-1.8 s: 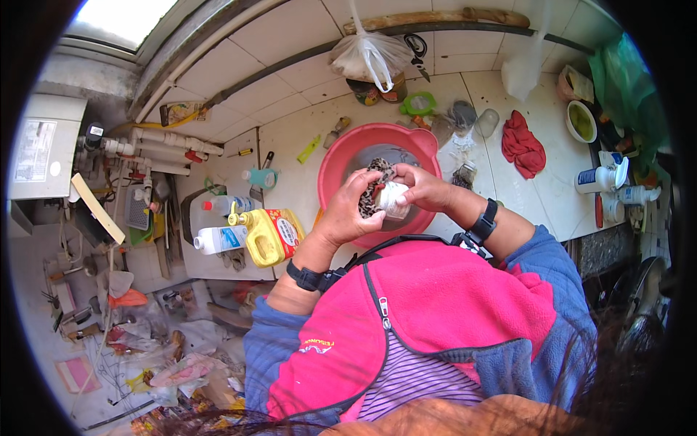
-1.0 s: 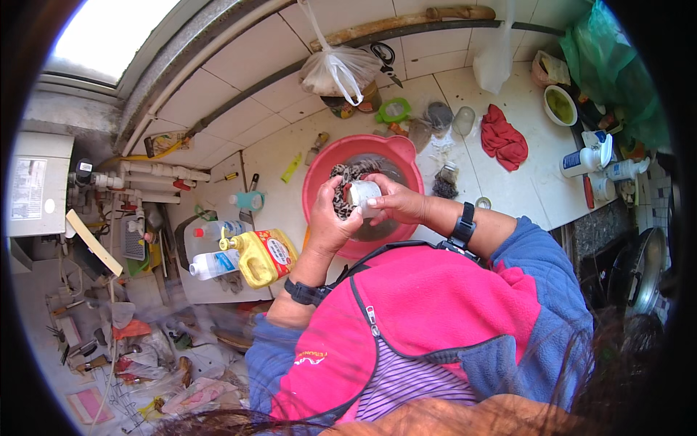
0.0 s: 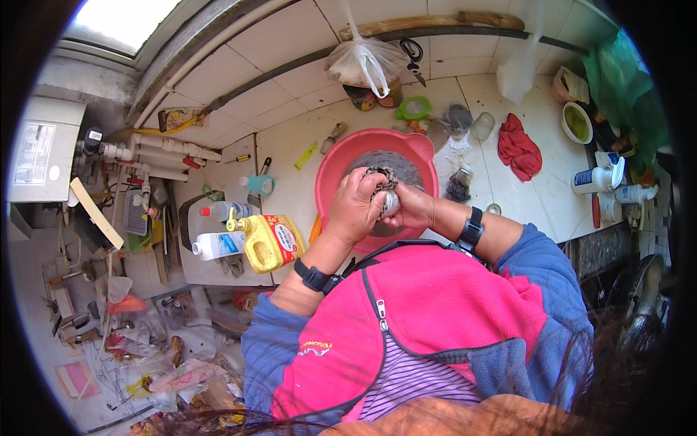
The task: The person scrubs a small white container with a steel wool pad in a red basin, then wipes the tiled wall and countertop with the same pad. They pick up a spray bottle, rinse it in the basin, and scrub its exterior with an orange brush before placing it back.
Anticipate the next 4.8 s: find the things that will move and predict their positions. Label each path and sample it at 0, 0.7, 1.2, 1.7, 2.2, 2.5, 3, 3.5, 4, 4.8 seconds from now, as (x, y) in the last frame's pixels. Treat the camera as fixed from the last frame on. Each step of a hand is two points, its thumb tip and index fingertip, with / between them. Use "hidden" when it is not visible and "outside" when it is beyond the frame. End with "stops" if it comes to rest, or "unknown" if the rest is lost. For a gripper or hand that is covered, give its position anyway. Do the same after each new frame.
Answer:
small white plastic jar: (390, 203) (392, 201) (396, 199) (401, 194) (399, 192) (399, 196) (416, 193) (407, 176) (389, 189) (393, 192)
dark patterned cleaning rag: (381, 180) (384, 174) (394, 169) (393, 167) (370, 183) (372, 190) (345, 176) (369, 201) (372, 184) (370, 188)
round white jar lid: hidden hidden hidden hidden (395, 192) (397, 195) (415, 193) (400, 176) (380, 188) (386, 194)
left hand: (382, 195)/(382, 179) (374, 171)/(374, 167) (382, 170)/(380, 165) (389, 182)/(391, 169) (382, 191)/(370, 169) (381, 196)/(380, 175) (345, 185)/(343, 161) (365, 206)/(371, 187) (371, 181)/(365, 169) (368, 185)/(362, 172)
right hand: (384, 176)/(370, 198) (385, 176)/(373, 205) (389, 173)/(376, 204) (396, 168)/(379, 192) (405, 164)/(380, 186) (405, 166)/(380, 189) (420, 163)/(395, 185) (417, 158)/(398, 167) (388, 171)/(375, 185) (392, 172)/(381, 190)

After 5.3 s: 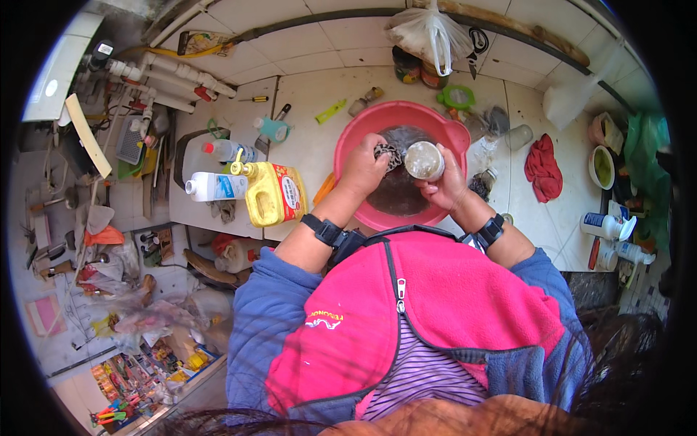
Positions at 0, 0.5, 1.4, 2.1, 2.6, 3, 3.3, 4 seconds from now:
small white plastic jar: (426, 162) (419, 171) (415, 173) (415, 167) (413, 164) (409, 166) stops
dark patterned cleaning rag: (388, 156) (407, 157) (395, 157) (401, 166) (395, 156) (385, 156) (380, 165) (389, 163)
round white jar lid: (423, 160) (414, 170) (409, 171) (410, 165) (402, 159) (396, 164) (392, 165) (399, 166)
left hand: (388, 158)/(383, 143) (408, 164)/(407, 142) (397, 157)/(401, 144) (411, 177)/(411, 144) (402, 159)/(396, 140) (392, 150)/(392, 148) (382, 148)/(389, 150) (398, 174)/(389, 147)
right hand: (440, 144)/(417, 152) (425, 150)/(404, 160) (423, 151)/(401, 164) (423, 151)/(403, 154) (420, 159)/(409, 144) (411, 170)/(409, 145) (404, 180)/(406, 146) (420, 162)/(404, 150)

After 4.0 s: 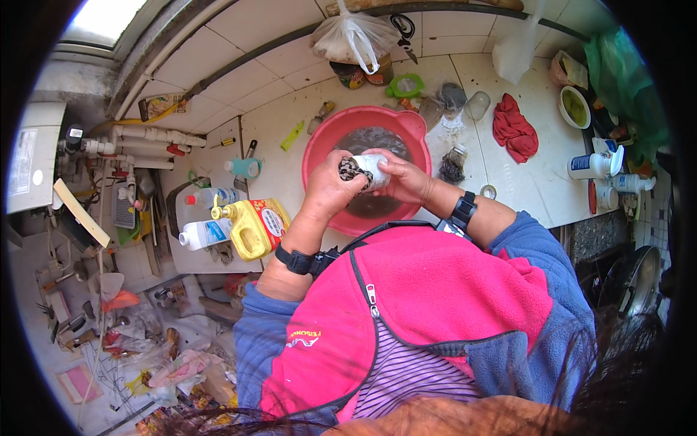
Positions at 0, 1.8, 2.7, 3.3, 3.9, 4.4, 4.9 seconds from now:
small white plastic jar: (374, 171) (379, 168) (366, 170) (426, 164) (387, 173) (392, 180) (394, 178)
dark patterned cleaning rag: (352, 171) (342, 168) (349, 178) (354, 183) (361, 189) (366, 181) (367, 180)
round white jar lid: (363, 171) (350, 159) (359, 166) (364, 170) (367, 175) (379, 183) (380, 179)
left hand: (362, 180)/(349, 157) (352, 179)/(341, 148) (343, 156)/(365, 152) (348, 161)/(361, 161) (359, 166)/(368, 163) (371, 198)/(374, 159) (369, 196)/(374, 158)
right hand: (380, 161)/(364, 154) (393, 146)/(368, 156) (372, 193)/(366, 145) (450, 160)/(411, 149) (394, 191)/(390, 153) (395, 166)/(391, 170) (398, 155)/(387, 175)

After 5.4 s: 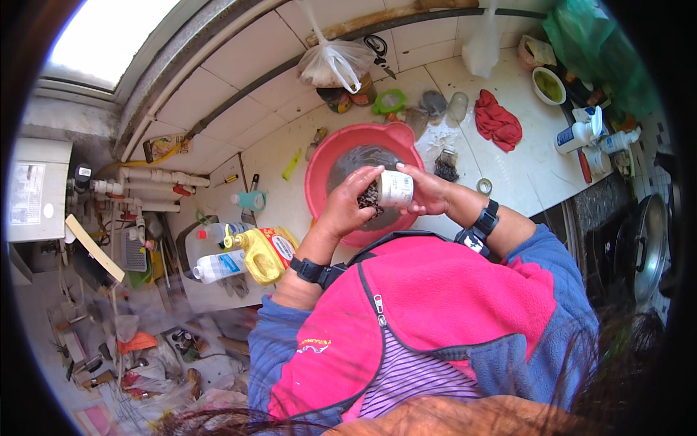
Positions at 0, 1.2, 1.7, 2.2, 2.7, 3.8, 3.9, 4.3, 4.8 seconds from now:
small white plastic jar: (396, 190) (483, 282) (423, 412) hidden hidden hidden hidden hidden hidden
dark patterned cleaning rag: (369, 195) (336, 166) (345, 165) (343, 172) (362, 184) (360, 172) (359, 180) (363, 176) (362, 172)
round white jar lid: (382, 190) (488, 274) hidden hidden hidden hidden hidden hidden hidden
left hand: (372, 209)/(378, 168) (340, 174)/(346, 160) (351, 170)/(355, 158) (345, 162)/(345, 153) (356, 184)/(359, 159) (369, 169)/(360, 143) (354, 162)/(352, 140) (366, 179)/(357, 164) (358, 170)/(359, 169)
right hand: (397, 164)/(385, 193) (484, 288)/(486, 280) (428, 400)/(414, 401) (499, 259)/(499, 250) (385, 168)/(371, 179) (349, 151)/(329, 159) (347, 158)/(326, 173) (355, 154)/(337, 172) (351, 161)/(340, 172)

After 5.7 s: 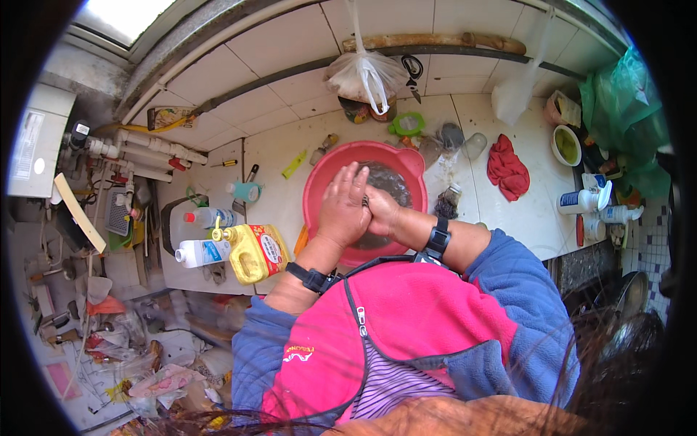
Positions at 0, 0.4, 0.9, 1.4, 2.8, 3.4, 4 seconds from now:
dark patterned cleaning rag: (365, 201) (354, 189) (341, 175) (265, 98) (334, 81) (279, 91) (285, 89)
left hand: (363, 201)/(365, 169) (369, 205)/(375, 177) (343, 181)/(335, 164) (264, 100)/(253, 101) (337, 79)/(329, 81) (286, 83)/(272, 84) (293, 85)/(283, 84)
right hand: (355, 179)/(338, 185) (354, 184)/(342, 190) (384, 186)/(374, 182) (499, 241)/(503, 234) (490, 246)/(494, 241) stops

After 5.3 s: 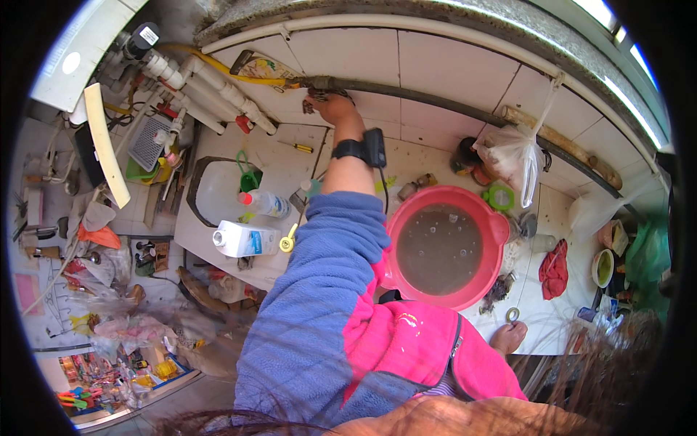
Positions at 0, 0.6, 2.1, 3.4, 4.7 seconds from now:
dark patterned cleaning rag: (320, 99) (327, 70) (403, 108) (375, 124) (422, 124)
left hand: (334, 94)/(307, 95) (328, 79)/(316, 70) (391, 95)/(402, 90) (386, 147)/(371, 130) (416, 134)/(406, 128)

